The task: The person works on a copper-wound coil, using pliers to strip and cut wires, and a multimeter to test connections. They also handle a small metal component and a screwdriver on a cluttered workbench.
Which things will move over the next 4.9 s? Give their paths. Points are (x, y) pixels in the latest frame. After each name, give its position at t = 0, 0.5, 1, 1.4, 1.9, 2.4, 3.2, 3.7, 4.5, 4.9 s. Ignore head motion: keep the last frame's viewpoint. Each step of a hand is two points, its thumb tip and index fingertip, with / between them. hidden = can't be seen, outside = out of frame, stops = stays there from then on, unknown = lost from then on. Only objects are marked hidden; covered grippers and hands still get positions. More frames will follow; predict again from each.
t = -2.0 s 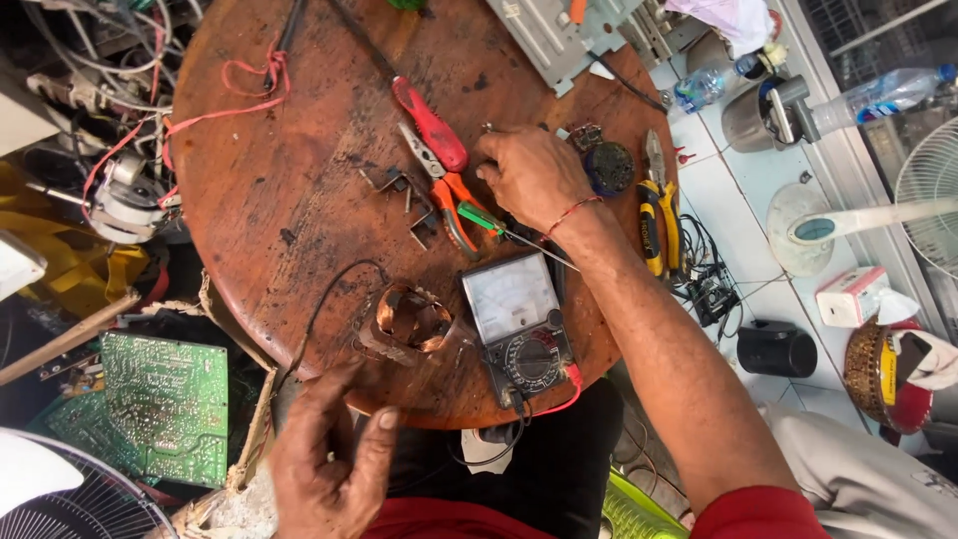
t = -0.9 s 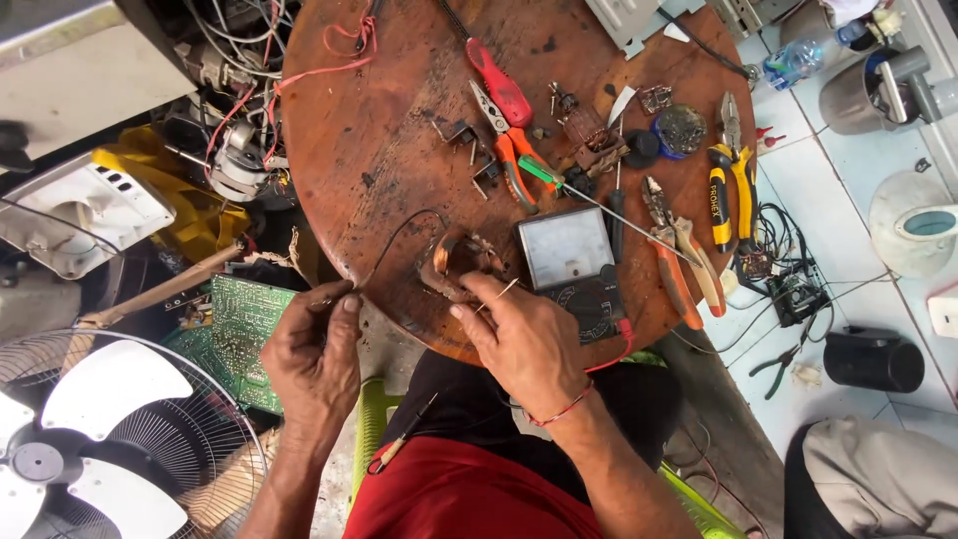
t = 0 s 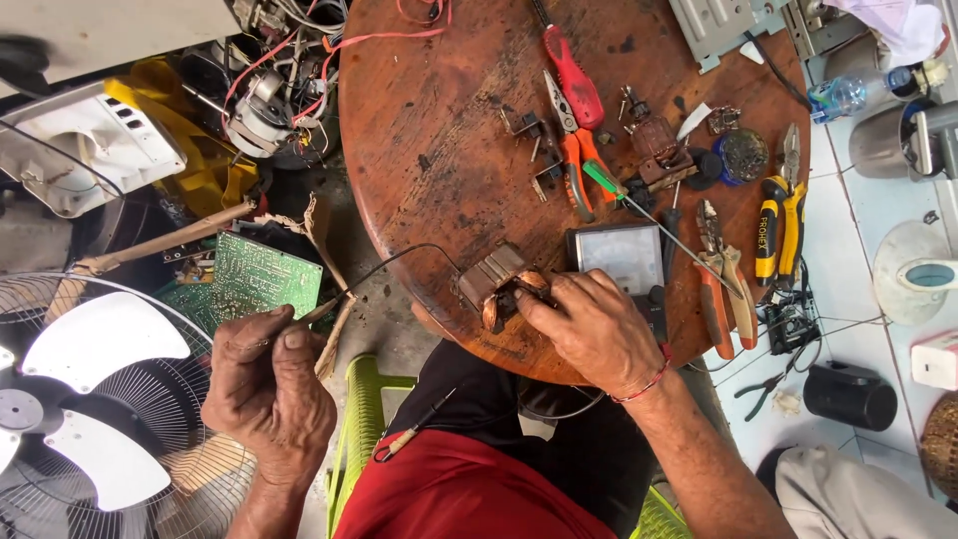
copper-wound motor stator coil: (501, 286) (516, 269) (535, 274) (537, 279) (530, 274) (513, 254) (580, 413) (606, 443) (564, 384) (544, 364)
left hand: (289, 331)/(287, 318) (336, 315)/(349, 302) (393, 340)/(402, 351) (462, 385)/(465, 365) (432, 357)/(392, 314) (537, 288)/(509, 214) (572, 406)/(589, 394) (595, 424)/(574, 384) (591, 446)/(565, 337) (555, 419)/(535, 320)
right hand: (547, 301)/(521, 297) (567, 288)/(537, 271) (602, 334)/(605, 298) (595, 317)/(591, 311) (596, 318)/(590, 313) (646, 425)/(637, 402) (705, 488)/(701, 464) (709, 502)/(710, 498) (655, 439)/(644, 445) (703, 419)/(685, 409)

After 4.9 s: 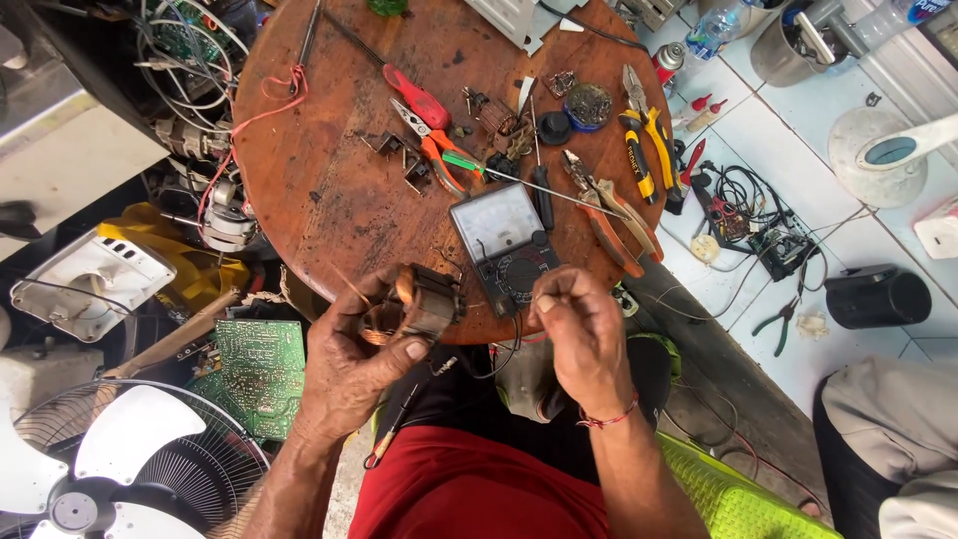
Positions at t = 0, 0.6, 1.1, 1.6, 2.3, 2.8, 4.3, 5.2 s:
copper-wound motor stator coil: (413, 307) (416, 312) (399, 315) (406, 319) (376, 318) (313, 327) (349, 292) (498, 348)
left hand: (426, 344)/(395, 274) (423, 347)/(399, 282) (407, 348)/(387, 284) (426, 366)/(382, 284) (385, 348)/(344, 291) (314, 345)/(294, 302) (345, 299)/(331, 266) (508, 377)/(475, 307)
right hand: (545, 305)/(534, 305) (479, 304)/(467, 303) (495, 309)/(493, 295) (472, 307)/(465, 301) (529, 276)/(530, 272) (516, 194)/(515, 185) (461, 141)/(470, 122) (584, 352)/(584, 344)

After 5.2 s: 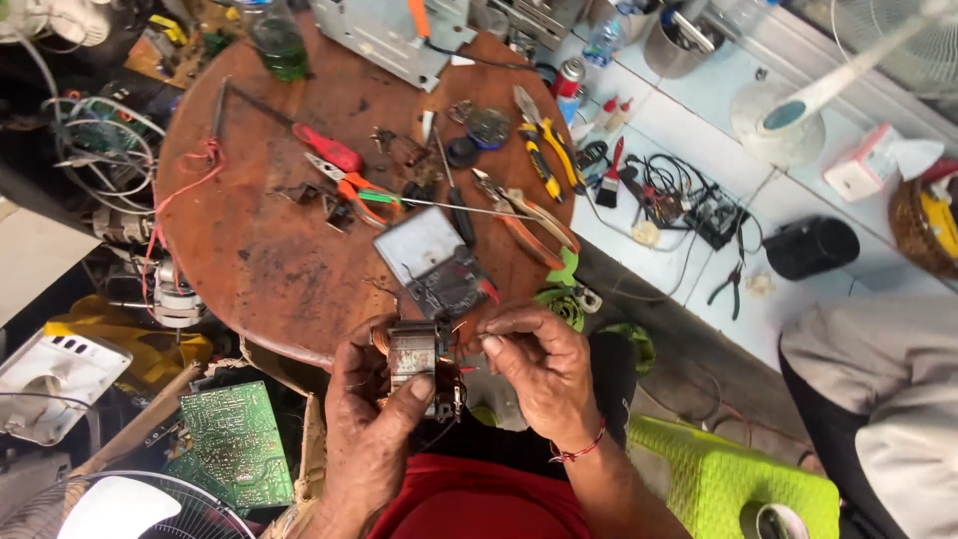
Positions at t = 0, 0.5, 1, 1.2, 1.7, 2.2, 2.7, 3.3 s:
copper-wound motor stator coil: (418, 356) (473, 381) (475, 389) (450, 389) (475, 412) (478, 415) (495, 424) (486, 424)
short thin wire piece: (476, 334) (516, 355) (516, 363) (518, 366) (523, 371) (528, 373) (539, 378) (526, 375)
left hand: (427, 380)/(393, 324) (494, 412)/(441, 346) (503, 423)/(449, 347) (476, 419)/(419, 359) (474, 413)/(486, 375) (477, 412)/(486, 373) (484, 416)/(509, 403) (469, 410)/(498, 395)
right hand: (491, 343)/(489, 335) (527, 366)/(531, 352) (532, 369)/(549, 360) (608, 345)/(634, 334) (529, 379)/(534, 361) (530, 383)/(534, 365) (559, 369)/(583, 359) (535, 380)/(551, 362)

